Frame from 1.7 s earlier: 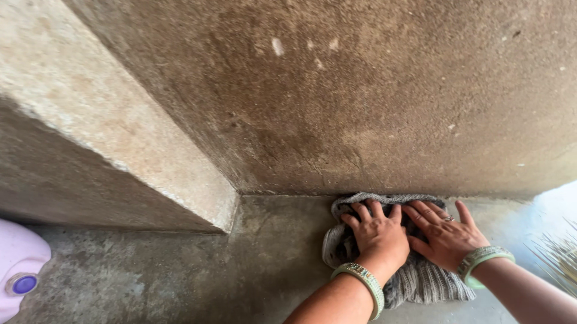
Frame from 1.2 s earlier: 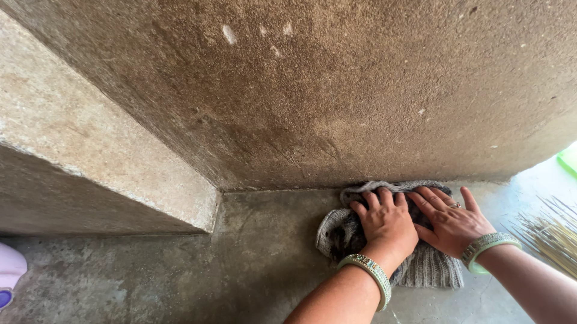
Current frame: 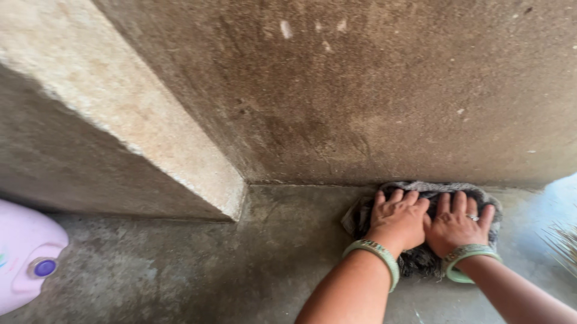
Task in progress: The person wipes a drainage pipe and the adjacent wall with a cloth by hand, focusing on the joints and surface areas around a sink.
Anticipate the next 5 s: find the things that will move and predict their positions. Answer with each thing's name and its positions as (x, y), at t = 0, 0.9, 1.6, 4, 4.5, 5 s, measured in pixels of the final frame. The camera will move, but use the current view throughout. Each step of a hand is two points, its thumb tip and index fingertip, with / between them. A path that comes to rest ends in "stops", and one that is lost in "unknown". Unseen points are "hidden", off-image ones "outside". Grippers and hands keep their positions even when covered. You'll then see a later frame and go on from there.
grey and black knitted cloth: (424, 230) (347, 227) (313, 233) (234, 208) hidden hidden
left hand: (421, 220)/(424, 202) (300, 216)/(297, 197) (280, 231)/(260, 206) (201, 254)/(165, 219) unknown
right hand: (424, 212)/(447, 195) (307, 212)/(321, 190) (289, 219)/(293, 197) (275, 222)/(277, 182) unknown

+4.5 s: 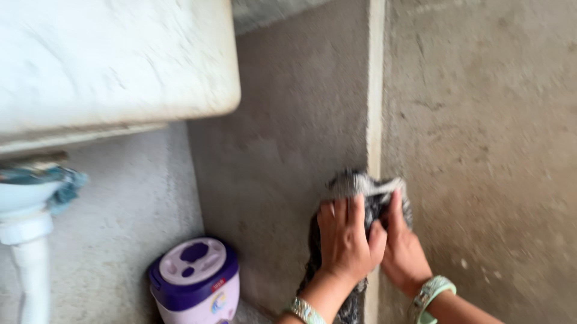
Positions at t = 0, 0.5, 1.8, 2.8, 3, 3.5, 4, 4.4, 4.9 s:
grey and black knitted cloth: (361, 221) (349, 154) (354, 194) (350, 179) (352, 194) (351, 211) (347, 170) (349, 197) (351, 205)
left hand: (378, 223)/(361, 196) (338, 130)/(310, 102) (351, 184)/(339, 164) (351, 158)/(334, 143) (353, 180)/(340, 169) (351, 193)/(341, 185) (349, 150)/(333, 140) (347, 180)/(336, 173) (339, 193)/(320, 187)
right hand: (376, 228)/(402, 190) (349, 136)/(376, 98) (357, 197)/(376, 173) (360, 173)/(364, 162) (363, 197)/(364, 194) (362, 209)/(361, 204) (357, 159)/(360, 157) (359, 199)/(363, 198) (347, 212)/(351, 207)

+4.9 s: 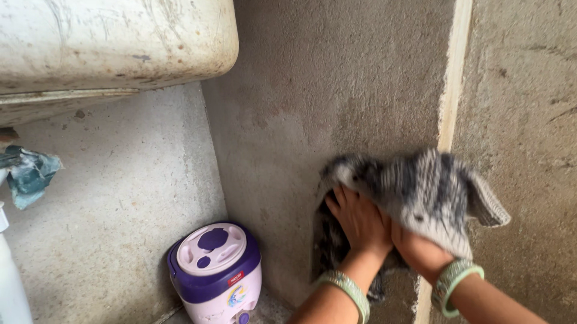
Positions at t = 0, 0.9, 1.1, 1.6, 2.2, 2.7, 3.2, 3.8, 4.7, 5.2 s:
grey and black knitted cloth: (401, 207) (362, 210) (340, 192) (251, 170) (220, 196) (207, 204) (193, 193) (198, 191) (189, 215) (105, 228)
left hand: (384, 190)/(356, 178) (353, 197)/(317, 188) (328, 174)/(298, 167) (235, 129)/(197, 115) (151, 68)/(140, 94) (91, 40)/(125, 71) (109, 74)/(158, 78) (134, 90)/(170, 91) (129, 129)/(149, 127) (45, 178)/(78, 187)
right hand: (394, 218)/(401, 210) (340, 204)/(340, 199) (326, 193)/(326, 190) (260, 158)/(275, 159) (170, 62)/(195, 88) (128, 17)/(160, 51) (152, 53)/(169, 52) (183, 76)/(186, 67) (177, 116)/(168, 135) (41, 178)/(44, 204)

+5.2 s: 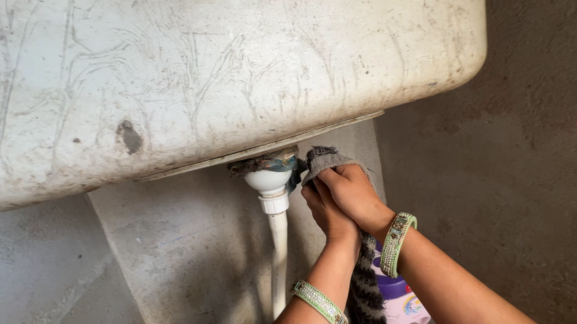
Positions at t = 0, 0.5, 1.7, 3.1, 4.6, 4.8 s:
grey and black knitted cloth: (352, 212) (339, 220) (334, 221) (330, 232) (400, 181) (404, 178)
left hand: (319, 173)/(324, 182) (301, 190)/(315, 189) (321, 201)/(330, 194) (323, 207)/(332, 201) (368, 141)/(338, 140) (372, 141)/(343, 134)
right hand: (322, 173)/(318, 190) (303, 184)/(301, 196) (302, 208)/(304, 210) (294, 205)/(292, 203) (391, 135)/(398, 140) (403, 120)/(412, 116)

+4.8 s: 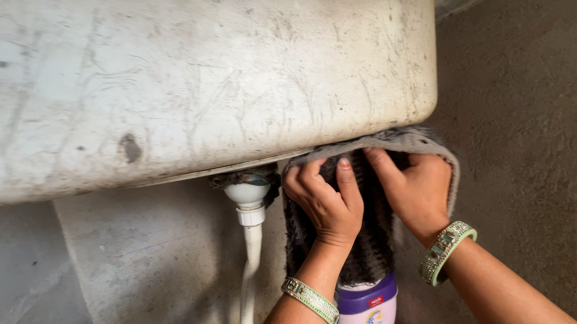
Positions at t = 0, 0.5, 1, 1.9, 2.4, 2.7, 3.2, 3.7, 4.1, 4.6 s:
grey and black knitted cloth: (370, 198) (378, 194) (409, 172) (378, 159) (379, 156) (389, 158) (380, 166) (387, 165) (393, 170) (389, 185)
left hand: (345, 165)/(321, 156) (364, 165)/(358, 141) (414, 167)/(409, 109) (393, 130)/(371, 77) (404, 127)/(390, 79) (416, 132)/(405, 88) (390, 139)/(370, 83) (401, 134)/(394, 82) (411, 137)/(409, 92) (412, 154)/(417, 114)
right hand: (371, 149)/(379, 145) (387, 122)/(398, 129) (426, 81)/(429, 83) (402, 86)/(386, 92) (412, 92)/(400, 91) (423, 93)/(411, 96) (401, 95)/(392, 97) (410, 90)/(402, 86) (429, 96)/(416, 95) (432, 118)/(406, 121)

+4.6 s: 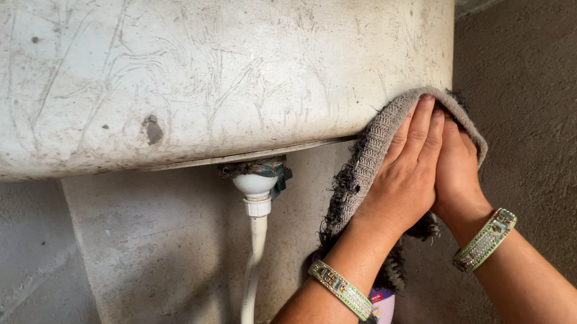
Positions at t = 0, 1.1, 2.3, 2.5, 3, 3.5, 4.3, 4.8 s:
grey and black knitted cloth: (401, 180) (299, 220) (346, 211) (353, 208) (369, 219) (364, 219) (364, 216) (401, 222)
left hand: (427, 150)/(435, 110) (310, 172)/(306, 161) (367, 164)/(368, 143) (372, 164)/(374, 143) (370, 168)/(329, 148) (358, 158)/(334, 141) (359, 152)/(332, 141) (388, 146)/(377, 130)
right hand: (448, 115)/(420, 118) (309, 170)/(297, 185) (361, 150)/(347, 151) (370, 149)/(357, 151) (352, 158)/(345, 161) (353, 157)/(347, 159) (357, 157)/(348, 161) (387, 148)/(377, 149)

